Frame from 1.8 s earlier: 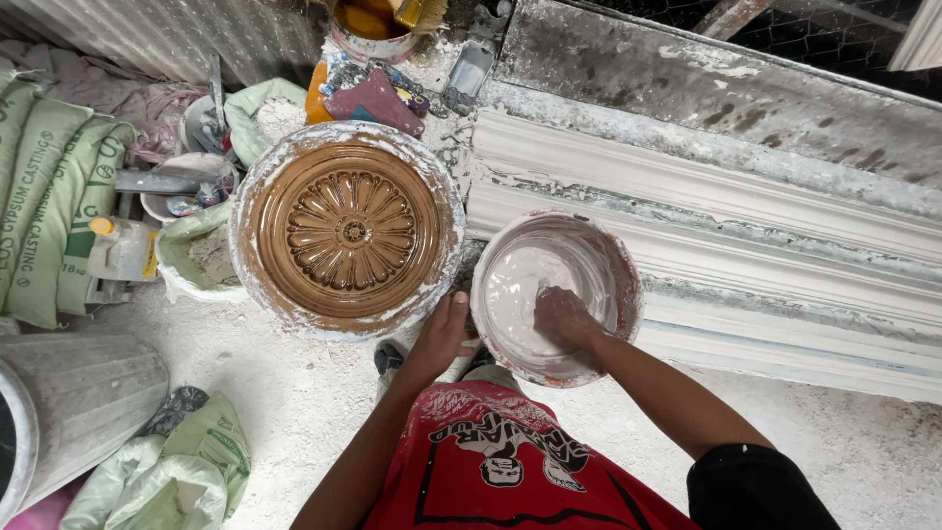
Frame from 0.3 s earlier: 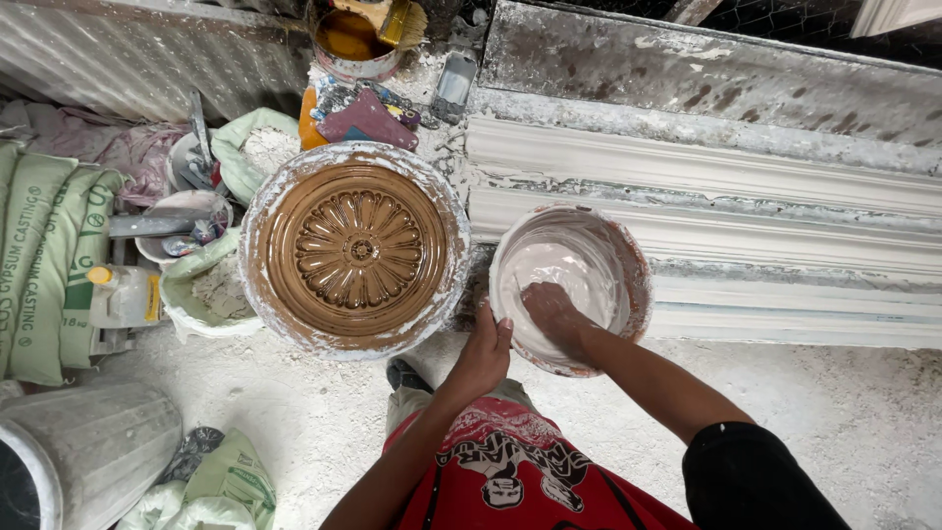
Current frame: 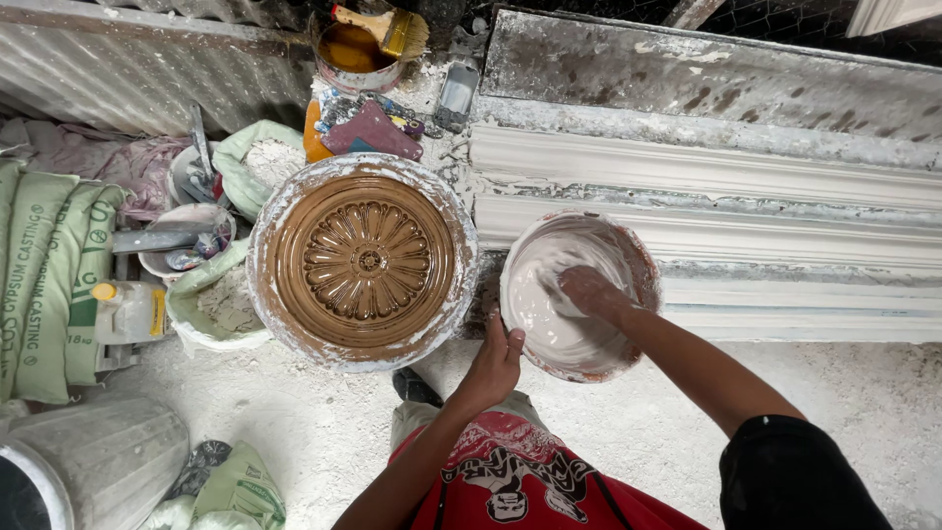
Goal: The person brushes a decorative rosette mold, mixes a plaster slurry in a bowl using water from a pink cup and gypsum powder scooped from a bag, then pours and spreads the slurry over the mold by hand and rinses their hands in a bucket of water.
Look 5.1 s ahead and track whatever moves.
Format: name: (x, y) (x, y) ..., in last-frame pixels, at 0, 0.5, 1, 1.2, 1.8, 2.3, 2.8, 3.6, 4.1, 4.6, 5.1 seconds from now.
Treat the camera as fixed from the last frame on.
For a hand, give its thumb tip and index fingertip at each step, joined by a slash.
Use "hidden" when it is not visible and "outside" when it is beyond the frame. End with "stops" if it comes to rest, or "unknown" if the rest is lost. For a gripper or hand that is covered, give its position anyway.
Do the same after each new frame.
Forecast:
right hand: (548, 299)/(561, 291) (554, 316)/(555, 304) (534, 308)/(533, 283) (547, 321)/(539, 289) (537, 316)/(531, 292) (545, 300)/(547, 283) (544, 314)/(540, 298) (557, 328)/(559, 323) (531, 336)/(526, 318) (563, 327)/(552, 293) (551, 310)/(546, 290)

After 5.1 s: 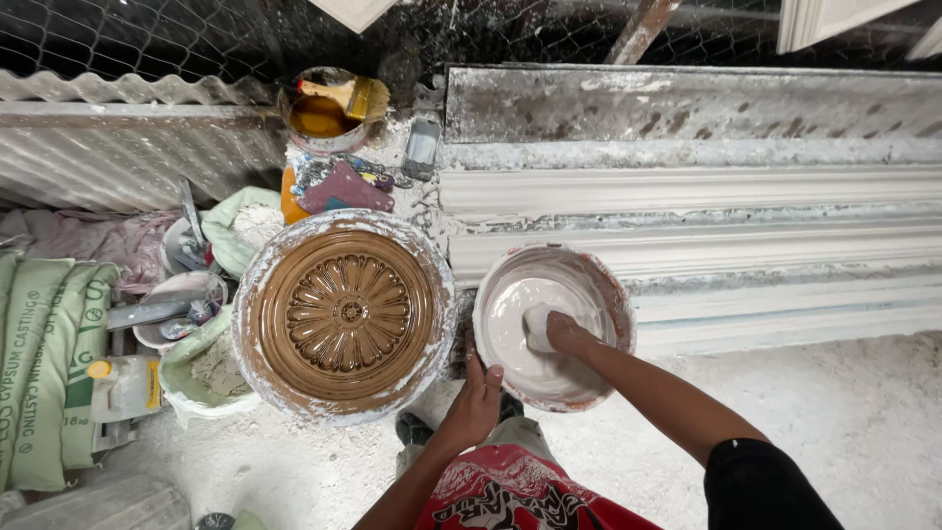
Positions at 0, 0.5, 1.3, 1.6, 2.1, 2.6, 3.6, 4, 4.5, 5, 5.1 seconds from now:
gray rectangular plastic scoop: (421, 149) (421, 149) (421, 149) (421, 149) (426, 146) (447, 229) (464, 246) (463, 245) (466, 249) stops
left hand: (495, 365)/(472, 340) (481, 364)/(456, 349) (440, 250)/(420, 244) (423, 158)/(399, 164) (406, 165)/(414, 165) (418, 251)/(420, 244) (434, 270)/(441, 265) stops
right hand: (539, 340)/(531, 321) (511, 356)/(500, 344) (526, 354)/(523, 340) (525, 374)/(524, 361) (541, 353)/(544, 350) (530, 367)/(531, 361) (533, 337)/(534, 333) (538, 370)/(539, 369) (513, 359)/(515, 355) (527, 336)/(531, 332) (513, 348)/(517, 343)

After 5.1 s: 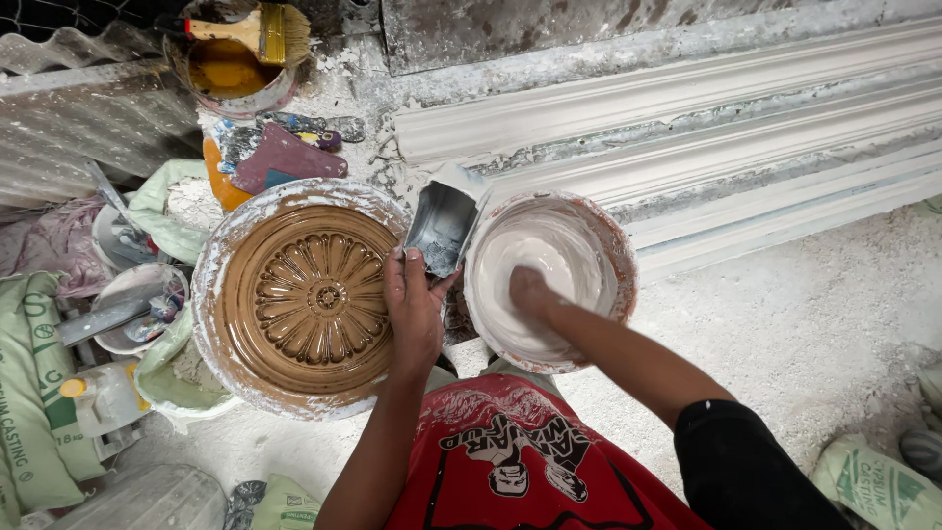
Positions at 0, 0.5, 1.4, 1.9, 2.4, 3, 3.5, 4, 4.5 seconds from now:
gray rectangular plastic scoop: (445, 222) (442, 226) (501, 230) (522, 242) (536, 262) (519, 271) (541, 269) (481, 272) (257, 299)
left hand: (411, 253)/(418, 240) (410, 259)/(411, 241) (459, 254)/(458, 235) (494, 274)/(475, 252) (538, 283)/(505, 250) (511, 311)/(508, 266) (519, 292)/(509, 264) (461, 318)/(441, 274) (234, 326)/(226, 301)
right hand: (506, 297)/(508, 289) (522, 277)/(522, 270) (545, 264)/(548, 270) (532, 280)/(533, 279) (612, 296)/(603, 290) (629, 343)/(620, 342) (624, 349)/(614, 346) (571, 390)/(563, 391) (428, 359)/(424, 360)

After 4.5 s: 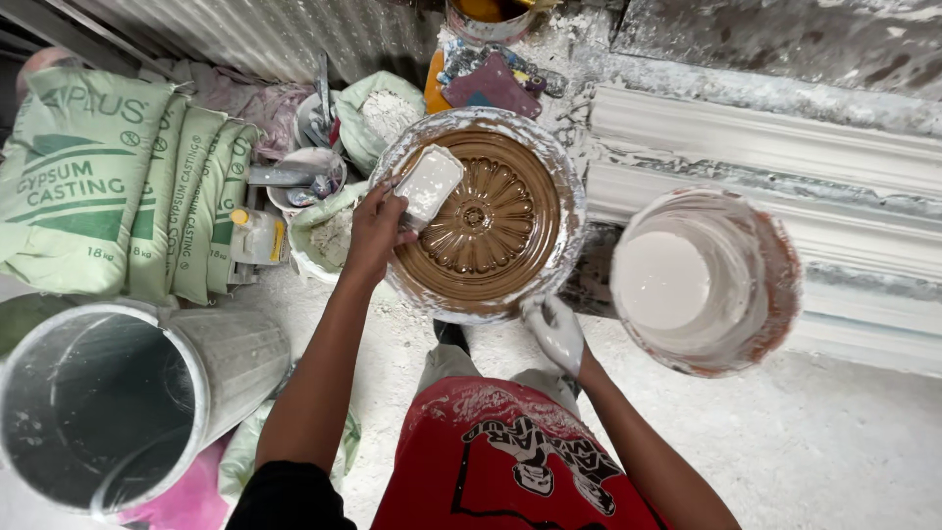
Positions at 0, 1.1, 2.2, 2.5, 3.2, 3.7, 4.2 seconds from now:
gray rectangular plastic scoop: (427, 187) (476, 141) (410, 208) (440, 175) (420, 196) (373, 175) (386, 194)
left hand: (402, 199)/(401, 180) (469, 159)/(463, 138) (410, 244)/(411, 211) (439, 218)/(438, 181) (427, 230)/(419, 197) (376, 202)/(361, 179) (366, 214)/(365, 202)
right hand: (531, 311)/(525, 310) (534, 288)/(536, 284) (511, 284)/(509, 281) (512, 278)/(510, 276) (516, 273)/(518, 268) (460, 222)/(479, 185) (463, 220)/(484, 184)

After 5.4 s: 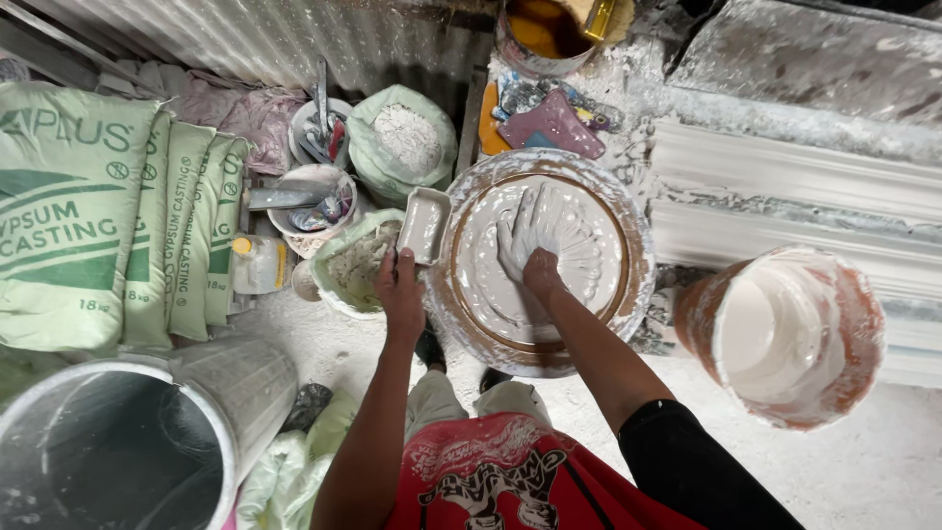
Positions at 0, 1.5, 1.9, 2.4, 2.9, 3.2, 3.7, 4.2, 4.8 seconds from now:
right hand: (498, 220)/(534, 185) (555, 332)/(587, 304) (562, 254)/(597, 223) (561, 238)/(576, 216) (532, 308)/(567, 277) (459, 305)/(475, 267) (525, 235)/(551, 201) (461, 273)/(478, 235) (490, 289)/(517, 248)

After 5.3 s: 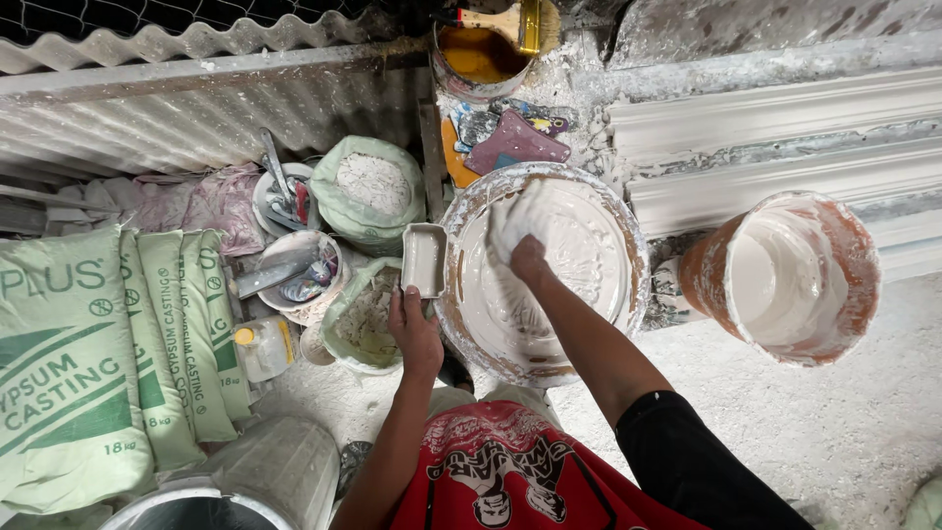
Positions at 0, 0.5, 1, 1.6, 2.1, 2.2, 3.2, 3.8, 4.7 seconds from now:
gray rectangular plastic scoop: (424, 261) (411, 258) (411, 255) (398, 257) (402, 254) (402, 253) (683, 250) (728, 264) (799, 269)
left hand: (410, 291)/(412, 282) (400, 288)/(405, 286) (401, 285)/(407, 288) (389, 289)/(381, 283) (390, 285)/(387, 275) (391, 283)/(390, 273) (646, 270)/(641, 238) (701, 289)/(722, 261) (763, 292)/(751, 265)
right hand: (489, 211)/(522, 185) (506, 249)/(516, 215) (513, 219)/(512, 183) (511, 373)/(490, 356) (624, 259)/(607, 287) (604, 229)/(581, 253) (654, 342)/(636, 350) (771, 386)/(750, 385) (754, 380)/(732, 378)

